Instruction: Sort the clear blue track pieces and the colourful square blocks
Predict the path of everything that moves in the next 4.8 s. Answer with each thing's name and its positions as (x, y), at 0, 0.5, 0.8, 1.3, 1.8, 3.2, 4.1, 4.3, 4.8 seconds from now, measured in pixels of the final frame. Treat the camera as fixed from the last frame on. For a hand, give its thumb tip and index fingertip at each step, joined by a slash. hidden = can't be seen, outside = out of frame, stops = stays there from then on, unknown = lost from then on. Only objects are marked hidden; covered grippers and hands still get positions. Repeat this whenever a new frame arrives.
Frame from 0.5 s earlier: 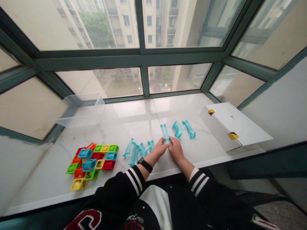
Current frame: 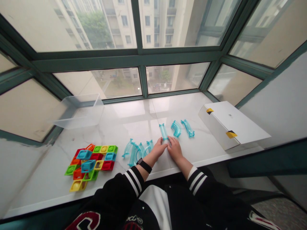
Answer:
left hand: (168, 144)/(163, 137) (167, 145)/(162, 137) (167, 146)/(162, 137) (166, 146)/(162, 137) (166, 146)/(162, 137) (118, 160)/(118, 149) (125, 159)/(127, 152) (125, 158)/(127, 156) (127, 159)/(127, 158)
right hand: (169, 144)/(167, 137) (169, 144)/(167, 136) (169, 144)/(167, 135) (168, 144)/(167, 136) (168, 144)/(167, 136) (178, 143)/(176, 138) (163, 152)/(159, 147) (159, 155)/(155, 150) (160, 155)/(156, 151)

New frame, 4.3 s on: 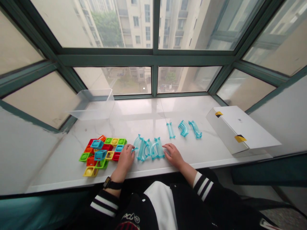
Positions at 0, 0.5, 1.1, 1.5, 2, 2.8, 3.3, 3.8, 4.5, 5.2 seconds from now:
clear blue curved track piece: (137, 141) (136, 143) (138, 139) (147, 134) (155, 134) (172, 131) (185, 125) stops
left hand: (134, 151)/(135, 149) (135, 152)/(135, 152) (134, 147)/(132, 143) (146, 144)/(143, 143) (157, 147)/(155, 144) (169, 148)/(171, 139) (185, 139)/(186, 129) (185, 137)/(186, 128) stops
right hand: (166, 152)/(162, 147) (166, 152)/(163, 148) (166, 152)/(163, 144) (158, 153)/(155, 142) (159, 150)/(156, 145) (175, 144)/(173, 143) (189, 134)/(187, 133) (189, 132)/(186, 131) stops

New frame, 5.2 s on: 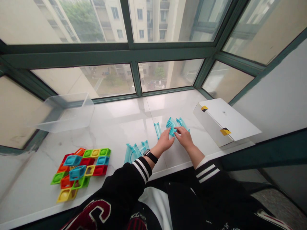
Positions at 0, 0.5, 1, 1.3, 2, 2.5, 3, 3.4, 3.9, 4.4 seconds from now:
clear blue straight track piece: (128, 153) (128, 153) (128, 153) (130, 156) (116, 153) (127, 149) (146, 137) (158, 131) stops
left hand: (173, 138)/(172, 128) (149, 136)/(149, 128) (121, 163)/(119, 156) (130, 164)/(127, 156) (117, 163)/(113, 153) (124, 157)/(123, 149) (146, 150)/(144, 141) (160, 147)/(157, 137) (163, 145)/(159, 136) (164, 145)/(158, 136)
right hand: (176, 132)/(173, 129) (178, 134)/(180, 126) (157, 154)/(153, 148) (150, 159)/(147, 154) (152, 159)/(149, 157) (150, 158)/(146, 151) (150, 150)/(147, 147) (162, 141)/(159, 137) (164, 137)/(160, 133) (164, 137)/(160, 133)

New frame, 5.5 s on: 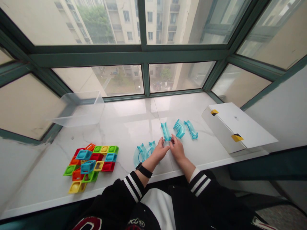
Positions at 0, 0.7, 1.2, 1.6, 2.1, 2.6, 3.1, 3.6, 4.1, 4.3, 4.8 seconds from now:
clear blue straight track piece: (153, 155) (153, 155) (153, 155) (153, 155) (153, 155) (153, 155) (152, 154) (152, 153) (153, 154) (152, 154) (156, 149)
left hand: (170, 146)/(163, 137) (170, 146)/(165, 138) (171, 146)/(168, 138) (171, 146)/(165, 138) (156, 143)/(155, 136) (133, 161)/(133, 157) (133, 161)/(134, 153) (144, 162)/(145, 159) (146, 163)/(143, 156) (146, 161)/(143, 154) (142, 162)/(143, 159)
right hand: (171, 142)/(171, 134) (170, 144)/(170, 135) (170, 144)/(170, 135) (171, 145)/(172, 135) (171, 144)/(172, 136) (169, 148)/(167, 146) (158, 161)/(155, 157) (158, 163)/(155, 157) (158, 163)/(157, 159) (158, 163)/(157, 159) (160, 158)/(159, 155)

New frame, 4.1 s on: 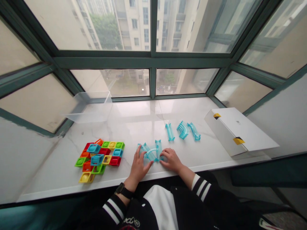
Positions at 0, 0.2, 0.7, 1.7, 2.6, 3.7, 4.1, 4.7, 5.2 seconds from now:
clear blue straight track piece: (159, 149) (158, 150) (162, 145) (160, 145) (171, 132) stops
left hand: (150, 160)/(147, 153) (150, 159)/(147, 151) (146, 159)/(148, 157) (147, 159)/(149, 153) (170, 150)/(171, 140) (172, 145)/(171, 136) (172, 145)/(170, 136) stops
right hand: (161, 161)/(160, 157) (161, 161)/(160, 157) (163, 157)/(162, 153) (163, 156)/(161, 152) (173, 142)/(172, 138) (173, 137)/(171, 132) (173, 138)/(171, 132) (174, 143)/(174, 135) (174, 144)/(174, 135)

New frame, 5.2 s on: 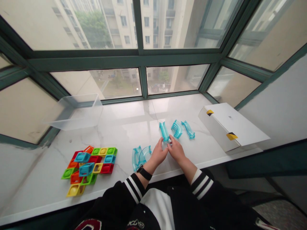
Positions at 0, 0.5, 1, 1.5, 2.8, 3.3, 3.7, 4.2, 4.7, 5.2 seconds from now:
clear blue curved track piece: (144, 152) (144, 152) (144, 152) (144, 152) (163, 153) (160, 153) (160, 145) (178, 129) (179, 126) (178, 126)
left hand: (168, 147)/(163, 137) (168, 148)/(164, 137) (166, 149)/(162, 137) (130, 167)/(130, 161) (137, 170)/(144, 164) (135, 167)/(138, 161) (159, 164)/(161, 156) (176, 146)/(177, 137) (182, 138)/(179, 128) (181, 138)/(177, 128)
right hand: (169, 144)/(169, 136) (169, 144)/(168, 135) (169, 147)/(170, 137) (166, 153)/(163, 150) (169, 156)/(169, 153) (170, 161)/(166, 161) (169, 156)/(166, 156) (182, 140)/(180, 138) (184, 132)/(182, 131) (182, 133)/(180, 131)

